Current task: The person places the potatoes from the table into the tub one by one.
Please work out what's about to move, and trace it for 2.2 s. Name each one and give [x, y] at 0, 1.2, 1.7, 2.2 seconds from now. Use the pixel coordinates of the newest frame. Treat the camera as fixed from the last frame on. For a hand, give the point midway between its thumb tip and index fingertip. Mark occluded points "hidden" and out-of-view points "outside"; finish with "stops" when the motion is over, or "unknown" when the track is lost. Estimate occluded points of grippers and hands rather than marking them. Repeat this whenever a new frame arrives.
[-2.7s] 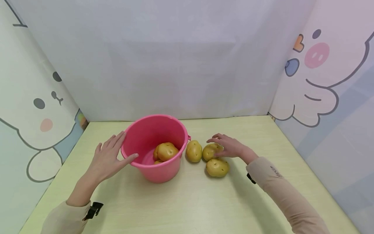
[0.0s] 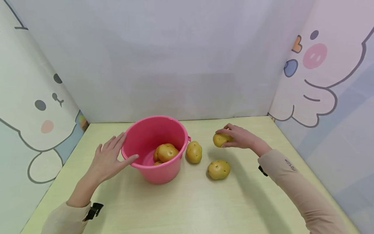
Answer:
yellow potato: [222, 139] [223, 122] [216, 115] hidden
right hand: [221, 142] [221, 124] [214, 118] unknown

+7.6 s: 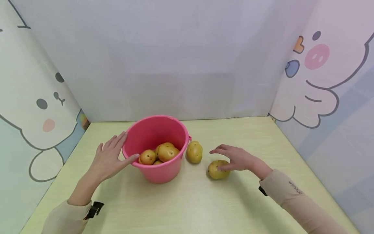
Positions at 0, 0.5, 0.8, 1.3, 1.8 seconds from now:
yellow potato: [219, 170] [219, 170] [219, 171] [218, 170] [220, 156]
right hand: [215, 163] [217, 172] [216, 174] [216, 173] [217, 161]

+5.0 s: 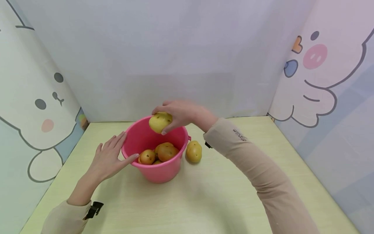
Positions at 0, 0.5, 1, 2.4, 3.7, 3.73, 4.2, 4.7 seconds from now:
yellow potato: [161, 123] [156, 130] [161, 148] [154, 158] stops
right hand: [156, 126] [151, 133] [152, 134] [191, 122] [193, 151] [193, 152] [189, 154] [188, 157]

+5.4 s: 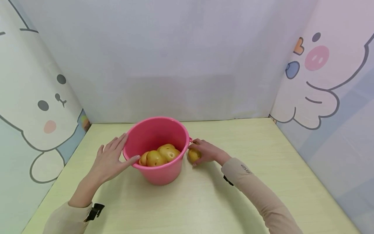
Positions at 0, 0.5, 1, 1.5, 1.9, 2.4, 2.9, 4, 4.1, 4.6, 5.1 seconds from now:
yellow potato: [195, 155] [199, 150] [206, 143] [211, 135] [214, 126] [212, 119] [201, 116] [173, 120] [170, 121] [161, 126] hidden
right hand: [190, 158] [195, 153] [203, 147] [208, 138] [210, 130] [208, 123] [196, 120] [168, 125] [166, 126] [156, 131] unknown

